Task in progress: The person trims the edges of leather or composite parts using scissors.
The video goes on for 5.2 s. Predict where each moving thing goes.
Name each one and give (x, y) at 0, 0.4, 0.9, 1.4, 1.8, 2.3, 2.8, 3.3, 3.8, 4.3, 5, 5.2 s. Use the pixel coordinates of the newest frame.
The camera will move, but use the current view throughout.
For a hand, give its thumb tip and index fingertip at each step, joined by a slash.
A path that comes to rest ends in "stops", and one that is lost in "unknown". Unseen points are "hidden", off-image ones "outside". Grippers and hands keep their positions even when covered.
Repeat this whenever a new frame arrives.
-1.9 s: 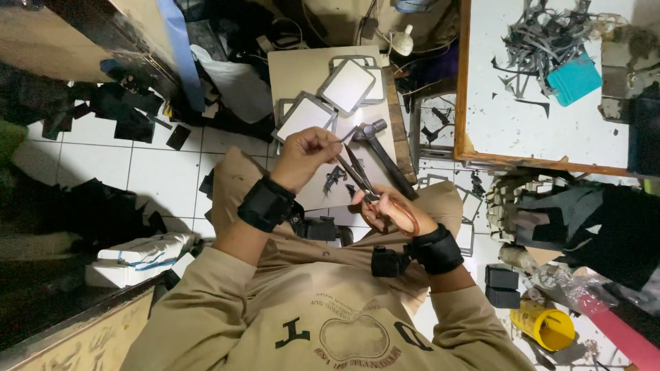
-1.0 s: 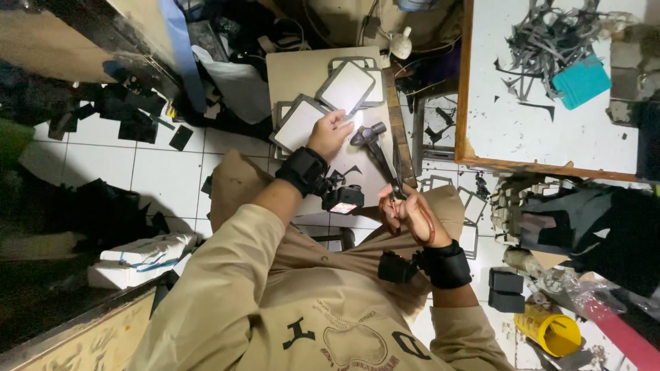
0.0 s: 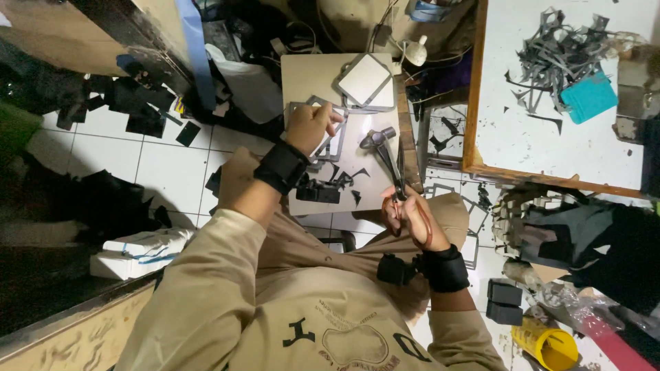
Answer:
large scissors with copper-colored handles: (401, 194) (378, 200) (355, 180) (346, 180) (338, 178) (338, 178) (338, 178) (338, 178) (338, 178) (338, 178) (349, 172) (348, 172)
white panel with grey leather border: (318, 118) (314, 128) (310, 132) (310, 132) (310, 132) (310, 132) (310, 132) (310, 132) (310, 132) (310, 132) (320, 123) (320, 123)
left hand: (330, 103)/(331, 133) (307, 126)/(309, 153) (316, 137)/(315, 124) (333, 172)/(338, 129) (347, 201)/(375, 163) (359, 216)/(375, 175) (365, 280)/(411, 201) (352, 281)/(416, 205) (376, 206)/(363, 130) (370, 188)/(380, 154) (322, 126)/(297, 105) (322, 139)/(299, 109)
right hand: (411, 196)/(385, 195) (391, 190)/(370, 192) (356, 185)/(362, 166) (352, 188)/(356, 169) (359, 171)/(344, 165) (336, 186)/(328, 184) (359, 212)/(340, 175) (364, 213)/(344, 186) (345, 173)/(364, 138) (324, 215)/(351, 161) (362, 203)/(366, 171) (354, 210)/(366, 169)

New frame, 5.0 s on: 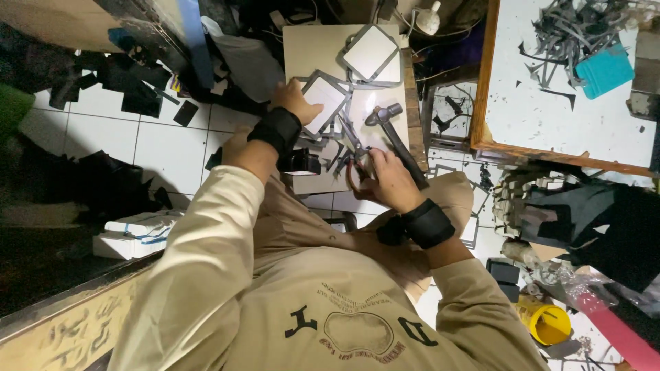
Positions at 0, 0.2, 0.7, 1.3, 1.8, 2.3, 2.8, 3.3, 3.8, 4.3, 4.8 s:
large scissors with copper-colored handles: (358, 153) (358, 153) (360, 158) (388, 170) (373, 179) (371, 176) (369, 174) (366, 174) (367, 173) (402, 170) (406, 176)
white panel with grey leather border: (322, 101) (322, 101) (319, 104) (322, 118) (314, 98) stops
left hand: (323, 105)/(297, 82) (324, 118)/(300, 86) (322, 119)/(292, 83) (324, 111)/(306, 90) (364, 127)/(364, 124) (363, 133)/(369, 128) (358, 131)/(360, 128) (355, 131)/(355, 128) (359, 138)/(363, 134) (322, 146)/(316, 142) (368, 139)/(373, 121)
right hand: (366, 185)/(371, 152) (358, 192)/(370, 150) (366, 186)/(371, 151) (385, 183)/(389, 161) (402, 171)/(382, 176) (412, 160)/(379, 172) (412, 159)/(377, 173) (409, 158)/(374, 173) (409, 157)/(373, 171) (433, 159)/(389, 172) (424, 166)/(384, 175)

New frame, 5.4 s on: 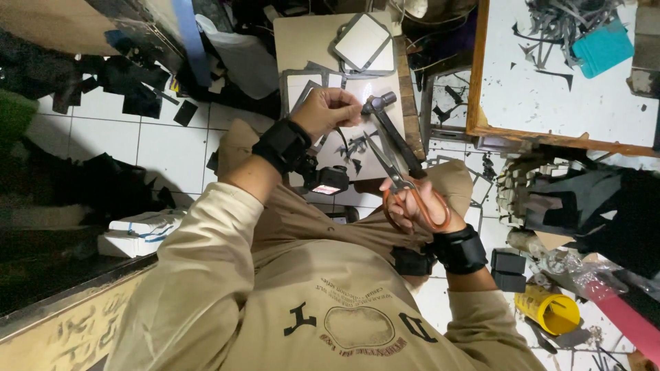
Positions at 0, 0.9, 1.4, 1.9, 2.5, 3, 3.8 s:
large scissors with copper-colored handles: (400, 184) (392, 152) (381, 144) (377, 140) (378, 141) (378, 153) (375, 167)
white panel with grey leather border: (307, 98) (316, 117) (339, 121) (348, 129) (345, 129) (330, 121) (316, 122)
left hand: (359, 112)/(360, 113) (313, 121)/(295, 102) (327, 119)/(323, 113) (334, 125)/(331, 119) (333, 126)/(331, 117) (320, 113)/(317, 103) (315, 105)/(314, 92)
right hand: (432, 183)/(382, 192) (398, 153)/(378, 157) (378, 148)/(362, 142) (367, 150)/(366, 126) (369, 153)/(362, 127) (377, 167)/(363, 154) (378, 182)/(360, 171)

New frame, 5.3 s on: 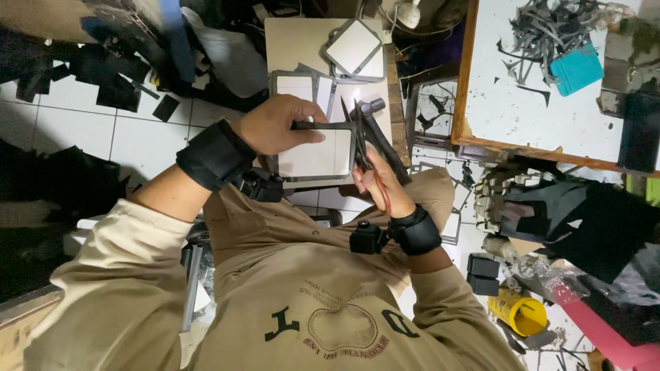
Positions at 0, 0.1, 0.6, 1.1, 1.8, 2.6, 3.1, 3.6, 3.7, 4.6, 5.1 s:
large scissors with copper-colored handles: (366, 161) (366, 162) (374, 165) (372, 168) (372, 148) (361, 145) (364, 151) (367, 158) (367, 159) (365, 159) (382, 168)
white panel with grey leather border: (316, 151) (315, 151) (316, 149) (314, 118) (327, 131) (324, 137) (320, 132) (308, 119) (307, 118) (316, 151) (325, 160)
left hand: (323, 141)/(322, 129) (322, 140)/(323, 129) (314, 140)/(315, 123) (312, 101)/(304, 75) (323, 127)/(320, 111) (322, 129)/(322, 113) (319, 123)/(316, 110) (316, 108)/(312, 95) (316, 108)/(313, 95) (331, 147)/(336, 133) (324, 157)/(330, 145)
right hand: (367, 173)/(347, 148) (366, 173)/(347, 149) (374, 177)/(360, 168) (372, 183)/(357, 172) (349, 151)/(358, 141) (355, 154)/(346, 137) (362, 158)/(349, 153) (367, 167)/(354, 163) (367, 168)/(355, 165) (362, 166)/(351, 147) (377, 179)/(373, 173)

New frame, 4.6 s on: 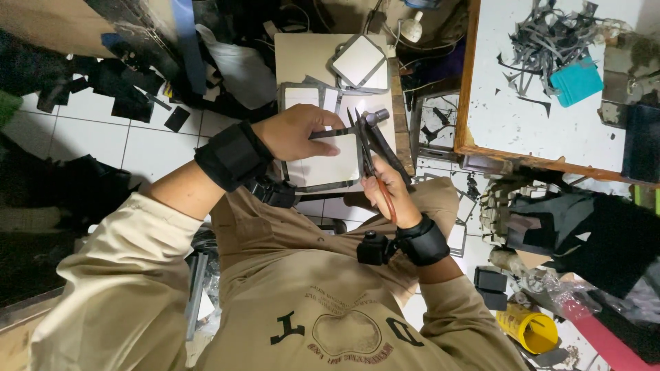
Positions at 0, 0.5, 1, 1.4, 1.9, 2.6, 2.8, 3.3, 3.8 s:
large scissors with copper-colored handles: (370, 168) (387, 177) (394, 174) (409, 168) (385, 180) (408, 185) (414, 189) (414, 194) (392, 176)
white panel with grey leather border: (322, 160) (333, 168) (331, 167) (372, 53) (356, 65) stops
white panel with grey leather border: (300, 98) (300, 98) (300, 98) (300, 98) (300, 98) (300, 98) (300, 98) (300, 98) (314, 102)
left hand: (336, 155)/(342, 142) (330, 166)/(335, 154) (330, 163)/(334, 154) (356, 56)/(336, 33) (370, 157)/(372, 153) (356, 116)/(353, 106) (330, 100)/(330, 97) (307, 81)/(292, 75) (316, 96)/(302, 75)
right hand: (367, 175)/(356, 156) (382, 188)/(378, 182) (389, 185)/(381, 185) (419, 170)/(393, 172) (401, 181)/(370, 189) (438, 187)/(388, 191) (443, 193)/(394, 192) (432, 200)/(394, 193) (399, 179)/(374, 178)

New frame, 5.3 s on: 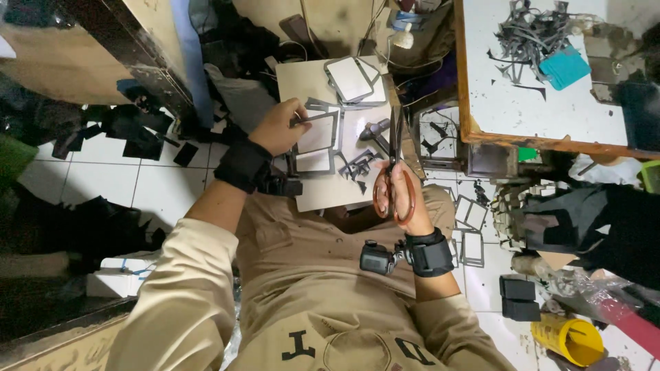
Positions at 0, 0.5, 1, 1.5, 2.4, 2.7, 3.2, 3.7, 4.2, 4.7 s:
large scissors with copper-colored handles: (394, 165) (379, 167) (364, 185) (363, 184) (382, 186) (393, 173) (370, 184) (370, 185) (374, 194) (379, 190)
white panel with grey leather border: (317, 133) (333, 186) (318, 185) (321, 183) (322, 186) (342, 181) (317, 162) (315, 163) (304, 159) (306, 174)
left hand: (309, 126)/(302, 119) (332, 160)/(323, 147) (320, 180)/(318, 164) (323, 180)/(321, 163) (325, 181)/(325, 168) (323, 184)/(318, 168) (303, 171)/(303, 158) (301, 173)/(300, 161) (290, 161)/(289, 149) (300, 156)/(302, 146)
right hand: (399, 164)/(376, 166) (352, 182)/(361, 168) (360, 194)/(351, 167) (354, 199)/(355, 166) (377, 200)/(365, 194) (365, 185)/(367, 168) (372, 192)/(354, 167) (363, 194)/(357, 171) (374, 205)/(359, 195) (374, 200)/(362, 198)

